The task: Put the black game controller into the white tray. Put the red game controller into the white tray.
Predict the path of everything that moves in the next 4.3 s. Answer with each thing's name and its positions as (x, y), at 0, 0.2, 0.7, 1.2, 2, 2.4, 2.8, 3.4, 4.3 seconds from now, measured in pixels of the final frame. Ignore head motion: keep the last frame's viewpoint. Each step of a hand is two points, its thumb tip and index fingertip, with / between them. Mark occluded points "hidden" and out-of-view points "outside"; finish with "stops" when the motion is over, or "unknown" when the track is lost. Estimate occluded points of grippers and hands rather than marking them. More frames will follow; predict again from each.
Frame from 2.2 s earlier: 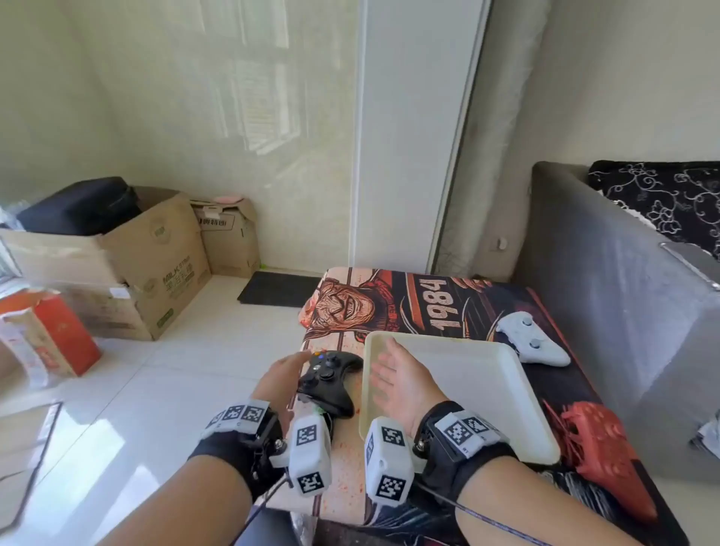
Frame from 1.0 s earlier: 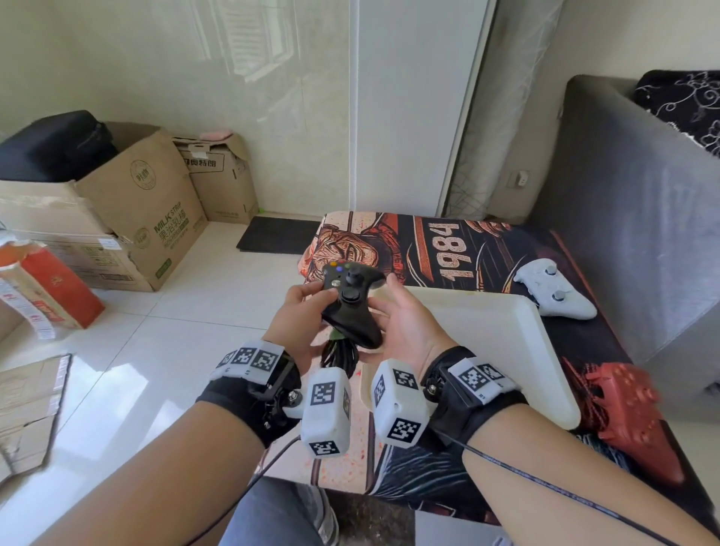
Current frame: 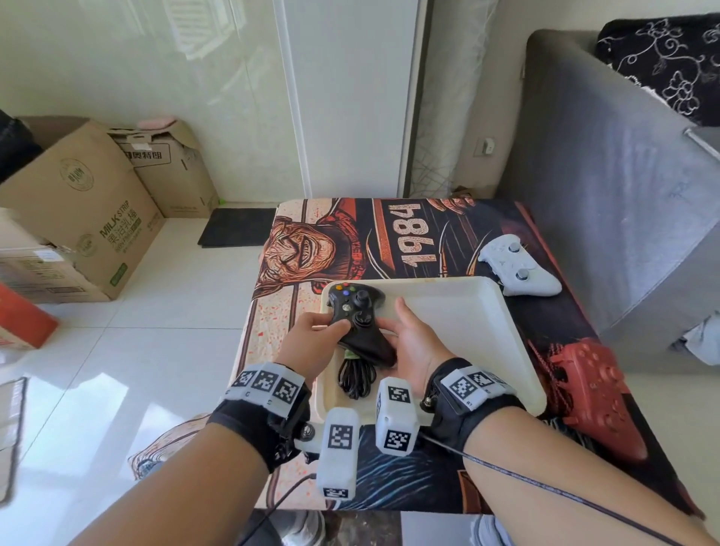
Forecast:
black game controller: (358, 320) (357, 320) (336, 305) stops
red game controller: (597, 393) (597, 393) (597, 393) (597, 393) (605, 395) (618, 400) (598, 372) (471, 329) (433, 323)
left hand: (347, 317)/(336, 319) (339, 311)/(328, 311) (449, 299)/(450, 303) (610, 373)/(601, 380) (656, 387)/(586, 358) (615, 389)/(589, 358) (566, 358)/(565, 326) (437, 316)/(446, 290) (406, 294)/(411, 291)
right hand: (396, 298)/(361, 318) (414, 289)/(387, 314) (559, 268)/(505, 279) (700, 335)/(645, 337) (633, 362)/(601, 376) (633, 369)/(603, 382) (623, 337)/(591, 348) (490, 307)/(467, 307) (447, 290)/(421, 306)

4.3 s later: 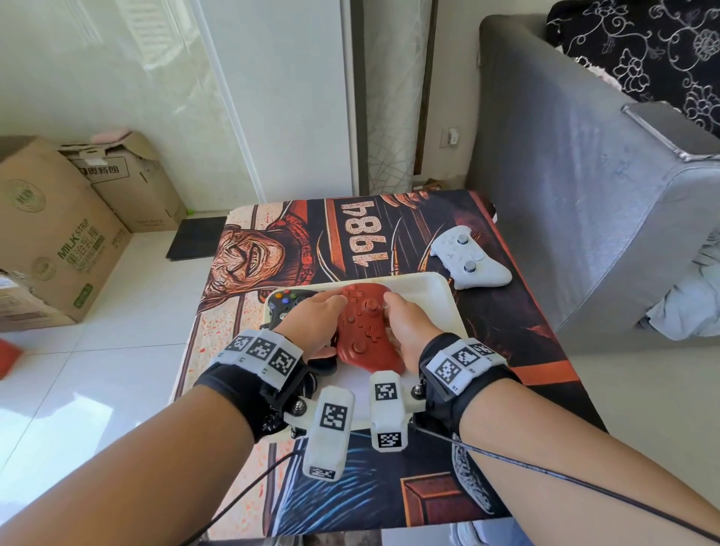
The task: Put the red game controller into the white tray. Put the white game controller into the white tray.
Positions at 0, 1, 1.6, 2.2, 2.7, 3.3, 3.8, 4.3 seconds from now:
red game controller: (366, 326) hidden (408, 320) stops
white game controller: (468, 258) (462, 255) (458, 257) (468, 251) (437, 286) (417, 315) (419, 321) (423, 326)
left hand: (341, 298)/(350, 294) (427, 246)/(430, 249) (454, 231)/(446, 252) (461, 248)/(453, 237) (421, 293)/(422, 273) (402, 326)/(413, 308) (396, 309)/(408, 301) (253, 290)/(247, 274)
right hand: (387, 289)/(364, 308) (485, 261)/(490, 251) (467, 287)/(476, 260) (473, 281)/(481, 248) (440, 327)/(456, 288) (416, 354)/(434, 320) (411, 353)/(434, 324) (464, 297)/(457, 319)

